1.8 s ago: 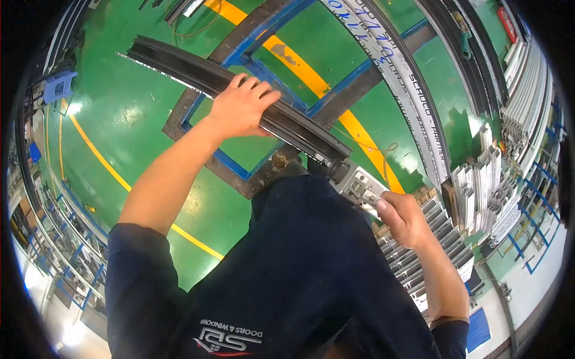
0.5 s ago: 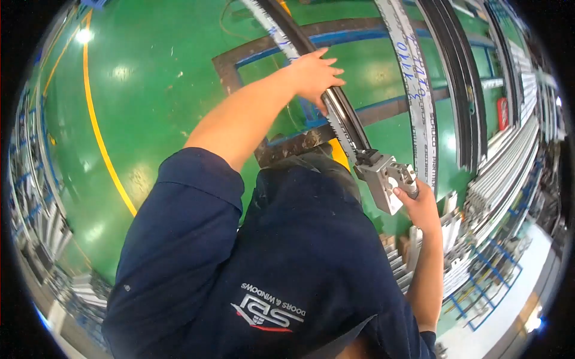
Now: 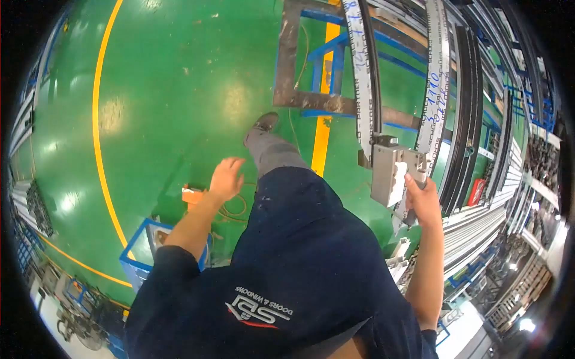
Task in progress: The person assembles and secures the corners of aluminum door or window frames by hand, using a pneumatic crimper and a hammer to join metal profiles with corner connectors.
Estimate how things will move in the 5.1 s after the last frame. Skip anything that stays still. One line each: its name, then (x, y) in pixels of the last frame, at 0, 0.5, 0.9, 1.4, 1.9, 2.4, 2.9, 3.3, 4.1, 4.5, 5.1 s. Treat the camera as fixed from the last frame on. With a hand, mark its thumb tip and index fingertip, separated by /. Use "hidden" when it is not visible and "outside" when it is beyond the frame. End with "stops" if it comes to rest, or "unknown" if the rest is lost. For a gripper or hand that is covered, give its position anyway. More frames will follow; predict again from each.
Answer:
black aluminum profile with white film: (364, 58) (354, 80) (401, 58) (477, 35) stops
silver pneumatic crimper: (395, 175) (394, 178) (394, 178) (401, 163) (370, 163) (358, 165) (351, 165) (351, 166) (361, 151) (356, 138) (359, 140)
green-handled hammer: (471, 148) (471, 148) (471, 148) (471, 148) (463, 140) (476, 157) (388, 135) (384, 126) (420, 88) (381, 103) (388, 88)
left hand: (243, 176)/(242, 160) (246, 205)/(240, 201) (315, 135)/(313, 115) (398, 172)/(399, 182) (377, 173)/(368, 182) (373, 190)/(359, 195) (374, 193)/(357, 201) (375, 190)/(357, 197) (383, 172)/(355, 171) (378, 160)/(353, 153) (386, 165)/(358, 169)
right hand: (405, 175)/(409, 183) (407, 173)/(412, 186) (397, 192)/(398, 192) (416, 184)/(405, 184) (473, 135)/(455, 126) (474, 149)/(473, 148) (379, 128)/(382, 146) (376, 124)/(372, 135) (413, 72)/(409, 89) (368, 98)/(369, 111) (376, 81)/(381, 97)

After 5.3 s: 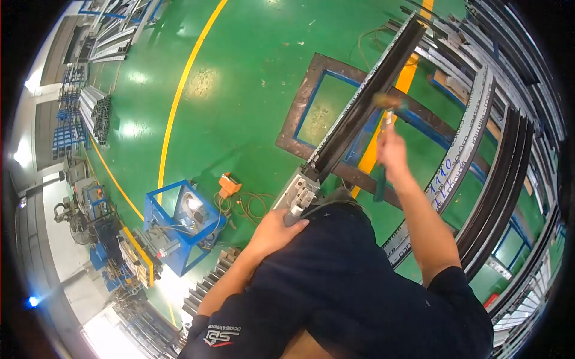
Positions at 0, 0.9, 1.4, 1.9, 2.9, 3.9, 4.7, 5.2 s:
silver pneumatic crimper: (297, 193) (294, 200) (292, 205) (306, 189) (299, 198) (307, 187) (301, 197) (300, 198)
green-handled hammer: (386, 139) (359, 169) (347, 181) (358, 166) (378, 147) (372, 150) (352, 167) (350, 177)
left hand: (307, 222)/(295, 218) (302, 228)/(292, 225) (300, 229)/(288, 225) (315, 217)/(302, 215) (308, 226)/(297, 223) (317, 219)/(307, 216) (311, 225)/(302, 219) (309, 226)/(298, 222)
right hand: (390, 129)/(377, 143) (358, 165)/(354, 175) (344, 168)/(351, 183) (359, 151)/(365, 159) (366, 142)/(366, 154) (365, 143)/(364, 154) (351, 158)/(359, 173) (347, 168)/(355, 181)

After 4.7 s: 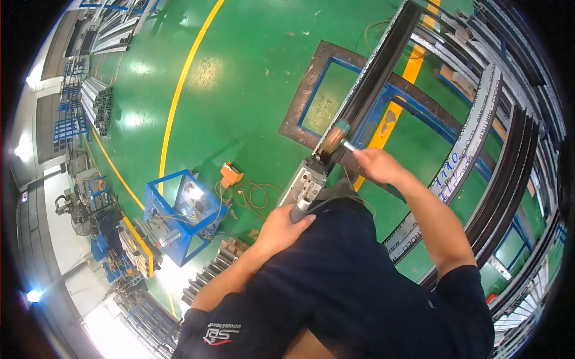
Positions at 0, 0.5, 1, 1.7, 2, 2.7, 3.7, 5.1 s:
silver pneumatic crimper: (305, 186) (303, 187) (303, 188) (304, 184) (314, 176) (309, 183) (302, 194) (300, 201)
green-handled hammer: (359, 155) (357, 164) (371, 142) (381, 138) (387, 126) (357, 159) (364, 153) (457, 251)
left hand: (314, 215)/(305, 209) (312, 217)/(301, 212) (312, 217)/(302, 213) (314, 211)/(301, 210) (324, 204)/(311, 201) (317, 214)/(306, 213) (310, 223)/(299, 218) (303, 221)/(293, 221)
right hand: (357, 147)/(365, 163) (352, 157)/(360, 171) (365, 143)/(364, 151) (375, 127)/(379, 144) (379, 120)/(379, 132) (359, 142)/(364, 149) (353, 149)/(357, 158) (456, 249)/(462, 252)

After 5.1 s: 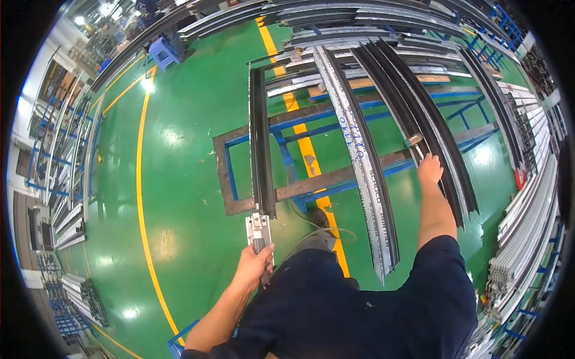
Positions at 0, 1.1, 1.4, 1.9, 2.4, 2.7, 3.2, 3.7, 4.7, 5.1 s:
black aluminum profile with white film: (260, 139) (258, 141) (260, 145) (256, 148) (255, 149) (254, 151) (254, 149) (254, 151) (260, 152) (260, 154)
silver pneumatic crimper: (259, 232) (279, 227) (281, 229) (277, 236) (276, 237) (277, 237) (279, 238) (277, 241) (282, 238) (283, 239)
left hand: (273, 245)/(267, 251) (249, 174)/(274, 151) (255, 175)/(276, 158) (254, 174)/(276, 159) (252, 173)/(276, 159) (252, 172)/(276, 160) (251, 173)/(276, 161) (252, 173)/(278, 161) (257, 177)/(281, 163) (257, 180)/(279, 162)
right hand: (422, 162)/(428, 158) (276, 247)/(289, 246) (276, 250)/(288, 251) (270, 260)/(283, 257) (268, 261)/(279, 258) unknown

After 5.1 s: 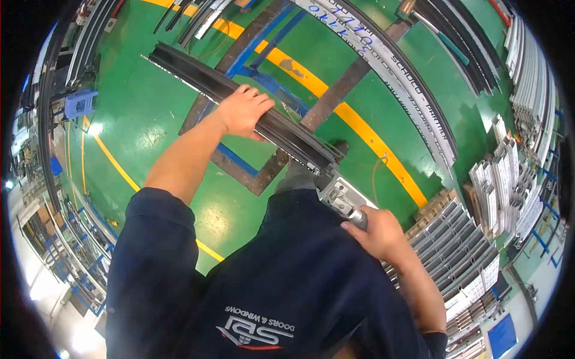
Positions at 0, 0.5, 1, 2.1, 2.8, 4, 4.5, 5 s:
black aluminum profile with white film: (239, 103) (242, 105) (246, 103) (255, 102) (252, 107) (264, 109) (261, 109) (248, 110)
silver pneumatic crimper: (344, 197) (347, 196) (352, 198) stops
left hand: (262, 140)/(271, 103) (260, 139)/(271, 102) (261, 137)/(272, 101) (261, 137)/(275, 102) (264, 138)/(276, 102) (258, 138)/(276, 104) (259, 139)/(274, 104) (269, 144)/(253, 102)
right hand: (346, 227)/(359, 219) (353, 231)/(361, 217) (359, 235)/(367, 222) (366, 236)/(372, 226) (352, 227)/(367, 220) (355, 237)/(365, 226) (361, 235)/(369, 222) (359, 228)/(364, 211)

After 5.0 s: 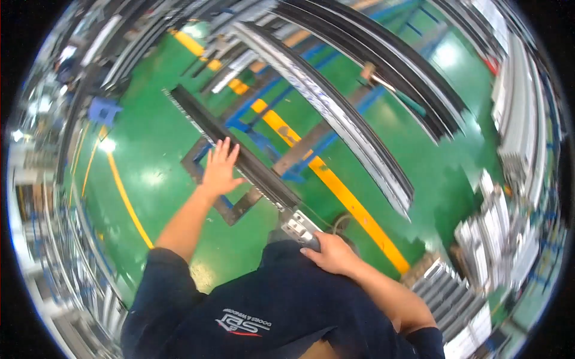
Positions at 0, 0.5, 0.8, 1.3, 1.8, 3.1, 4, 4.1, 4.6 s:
black aluminum profile with white film: (229, 145) (225, 154) (240, 162) (238, 162) (234, 185) (232, 185) (230, 173) (233, 172) (243, 171)
silver pneumatic crimper: (301, 228) (321, 234) (318, 238) (319, 237) (321, 244) (334, 237) (343, 228) (345, 227) (349, 224)
left hand: (244, 180)/(236, 145) (214, 145)/(222, 154) (218, 146)/(225, 156) (224, 148)/(228, 156) (252, 197)/(277, 189) (240, 196)/(254, 192) (251, 192)/(263, 193) (253, 191)/(264, 192) (258, 189)/(266, 190)
right hand: (302, 252)/(311, 240) (328, 257)/(335, 248) (325, 264)/(330, 253) (323, 255)/(335, 244) (334, 250)/(334, 237) (351, 242)/(346, 228) (345, 235)/(343, 227) stops

